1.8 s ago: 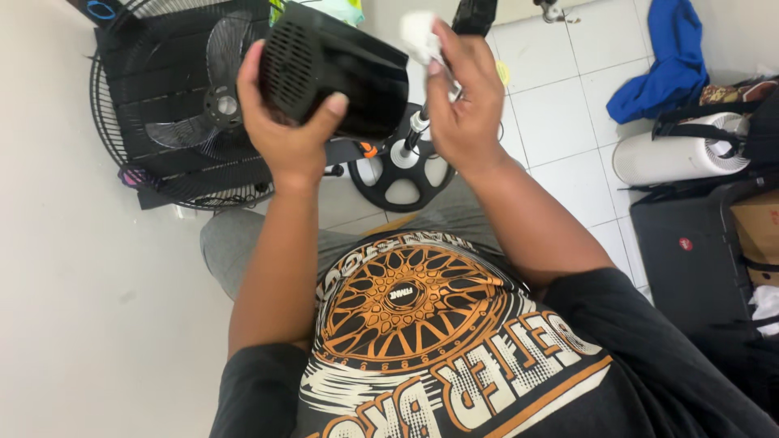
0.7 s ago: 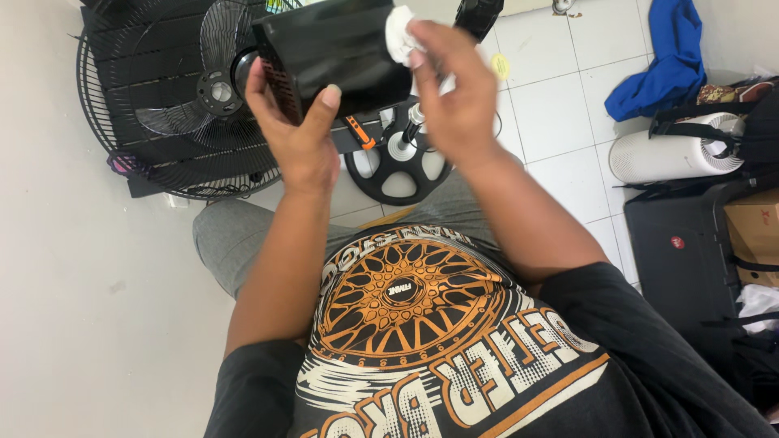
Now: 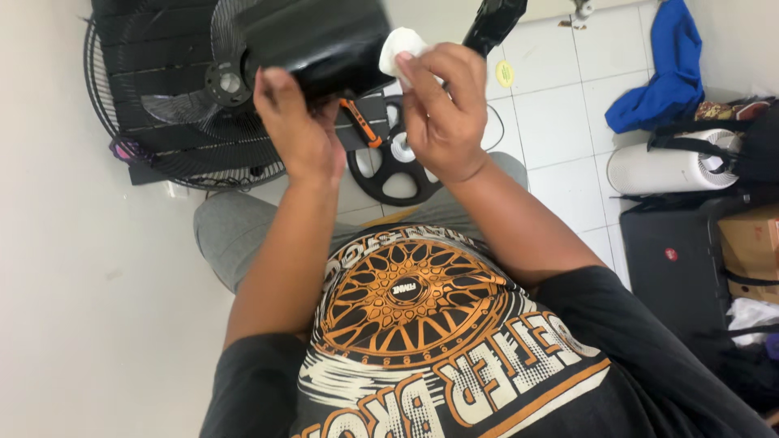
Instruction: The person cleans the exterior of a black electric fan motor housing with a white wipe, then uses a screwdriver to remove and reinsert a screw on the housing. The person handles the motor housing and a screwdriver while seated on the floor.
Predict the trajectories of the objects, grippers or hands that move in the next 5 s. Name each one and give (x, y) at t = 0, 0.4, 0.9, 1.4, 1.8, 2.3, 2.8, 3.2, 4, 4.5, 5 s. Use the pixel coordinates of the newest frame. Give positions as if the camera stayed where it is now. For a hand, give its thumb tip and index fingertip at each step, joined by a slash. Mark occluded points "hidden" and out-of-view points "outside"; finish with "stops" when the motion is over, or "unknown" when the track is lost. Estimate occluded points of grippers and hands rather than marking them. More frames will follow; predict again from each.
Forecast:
black fan motor housing: (319, 49) (330, 44) (341, 76) (334, 75) (367, 94) (330, 80) (336, 74) (338, 75) (325, 73) (348, 74) (306, 64)
white wipe: (400, 51) (330, 108) (404, 38) (437, 48) (405, 99) (372, 153) (393, 66) (387, 91) (378, 134) (411, 72) (382, 105)
left hand: (280, 78)/(271, 63) (267, 69)/(314, 45) (261, 71)/(316, 52) (258, 58)/(314, 36) (298, 63)/(338, 62) (260, 59)/(297, 42) (267, 52)/(311, 38) (260, 59)/(301, 39) (249, 66)/(290, 45) (290, 80)/(317, 63) (243, 71)/(279, 49)
right hand: (406, 85)/(392, 59) (367, 131)/(350, 110) (402, 68)/(387, 40) (437, 73)/(433, 48) (348, 121)/(341, 106) (382, 143)/(369, 134) (425, 87)/(413, 73) (390, 146)/(388, 144) (386, 133)/(372, 131) (401, 79)/(383, 67) (407, 110)/(392, 107)

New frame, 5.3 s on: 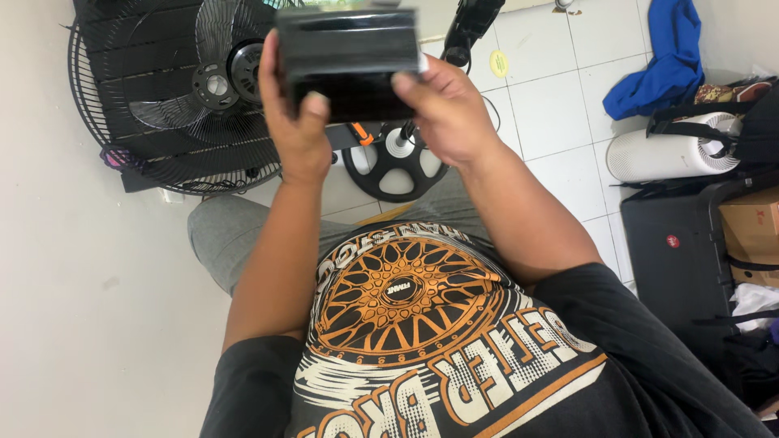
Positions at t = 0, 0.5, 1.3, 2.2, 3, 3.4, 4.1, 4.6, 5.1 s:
black fan motor housing: (348, 66) (327, 66) (344, 61) (324, 71) (353, 100) (334, 83) (327, 62) (353, 65) (331, 66)
white wipe: (422, 62) (471, 57) (360, 79) (431, 56) hidden hidden (403, 16) (399, 21) (395, 27)
left hand: (318, 97)/(282, 45) (359, 126)/(269, 43) (381, 110)/(297, 49) (295, 113)/(289, 61) (310, 103)/(330, 82) (287, 88)/(307, 69) (267, 78)/(337, 46) (277, 86)/(339, 66) (331, 104)/(317, 54)
right hand: (411, 74)/(392, 69) (438, 56)/(440, 45) (369, 131)/(375, 84) (466, 47)/(435, 42) (366, 142)/(343, 123) (396, 140)/(377, 131) (382, 71)/(401, 19) (355, 154)/(358, 117) (359, 130)/(368, 66)

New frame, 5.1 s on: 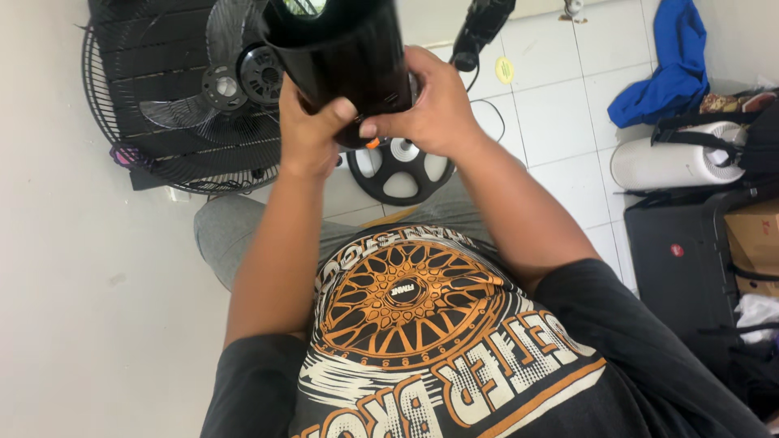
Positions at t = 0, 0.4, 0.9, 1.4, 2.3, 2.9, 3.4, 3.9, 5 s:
black fan motor housing: (338, 61) (328, 61) (295, 48) (331, 48) (336, 60) (300, 90) (273, 95) (306, 99) (731, 99)
white wipe: (404, 22) (402, 27) (346, 92) (403, 37) (381, 82) (358, 46) hidden hidden (228, 50)
left hand: (338, 100)/(324, 49) (323, 75)/(314, 52) (266, 58)/(328, 44) (304, 59)/(358, 39) (285, 76)/(350, 55) (252, 84)/(284, 63) (215, 82)/(263, 65) (264, 92)/(295, 71) (517, 28)/outside
right hand: (365, 127)/(376, 62) (400, 58)/(397, 36) (404, 113)/(390, 106) (405, 74)/(419, 19) (406, 99)/(405, 58) (386, 41)/(378, 46) (404, 63)/(397, 61) (398, 103)/(400, 95) (655, 170)/outside

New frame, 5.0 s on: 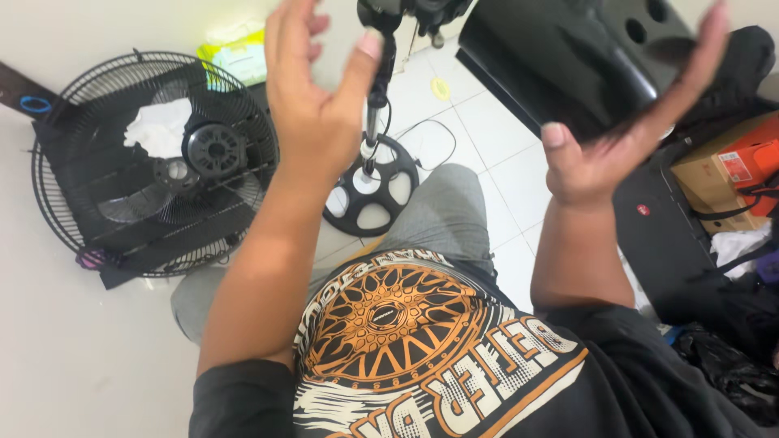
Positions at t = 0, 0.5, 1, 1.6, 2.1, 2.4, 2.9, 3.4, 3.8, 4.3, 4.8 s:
black fan motor housing: (578, 61) (476, 28) (443, 17) (421, 19) (419, 15) (417, 16) (413, 14) (415, 17) (416, 16) (420, 14) (406, 15)
left hand: (372, 49)/outside (351, 26)/outside (349, 19)/outside (337, 4)/outside (424, 86)/outside (422, 71)/outside (440, 102)/outside (427, 77)/outside (444, 85)/outside (441, 83)/outside (426, 85)/outside
right hand: (542, 136)/(702, 49) (454, 96)/outside (416, 116)/(553, 21) (386, 89)/outside (382, 81)/outside (404, 99)/outside (495, 46)/outside (496, 36)/outside (498, 39)/(491, 1) (507, 37)/(494, 1) (487, 39)/(480, 6)

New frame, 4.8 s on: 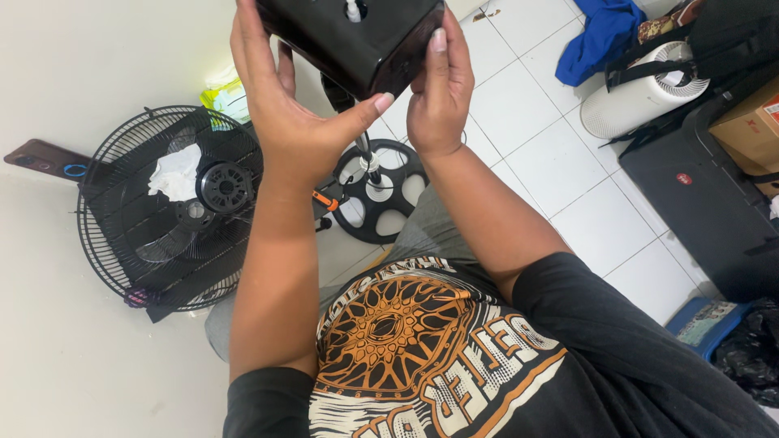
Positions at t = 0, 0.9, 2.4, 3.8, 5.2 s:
black fan motor housing: (351, 39) (351, 41) (341, 34) (386, 61) (474, 115)
left hand: (382, 102)/(248, 9) (358, 89)/(252, 9) (365, 82)/(245, 10) (430, 140)/(295, 51) (497, 196)/(411, 110)
right hand: (441, 41)/(430, 8) (428, 43)/(430, 9) (423, 51)/(425, 11) (476, 82)/(476, 37) (537, 155)/(534, 110)

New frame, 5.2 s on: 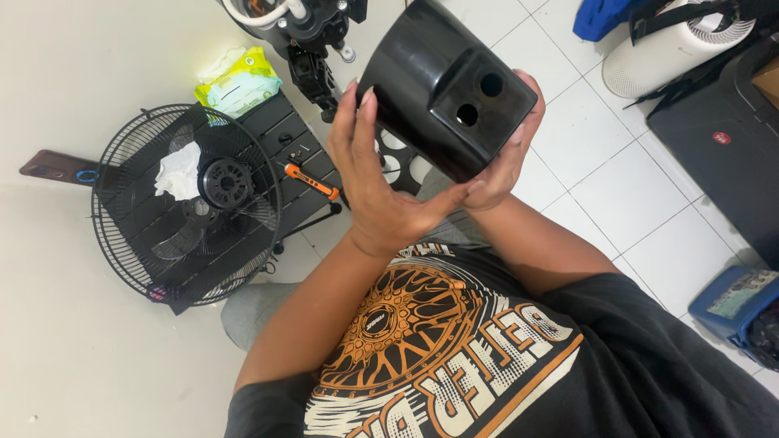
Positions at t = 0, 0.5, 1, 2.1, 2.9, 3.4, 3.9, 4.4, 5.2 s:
black fan motor housing: (444, 91) (354, 53) (313, 31) (296, 19) (346, 11) (377, 5) stops
orange and black screwdriver: (310, 181) (310, 181) (310, 181) (310, 181) (310, 181) (310, 181) (310, 181) (310, 181) (245, 154)
small metal screw: hidden hidden hidden hidden (252, 127) (252, 127) (255, 118) (149, 139) (134, 154)
left hand: (474, 177)/(364, 96) (365, 140)/(231, 46) (332, 100)/(206, 32) (328, 100)/(192, 24) unknown
right hand: (520, 128)/(517, 77) (455, 72)/(476, 4) (404, 28)/outside (383, 25)/outside (307, 149)/(302, 139) (293, 125)/(293, 112) (294, 116)/(299, 114) (254, 139)/(247, 121) (306, 163)/(313, 148)

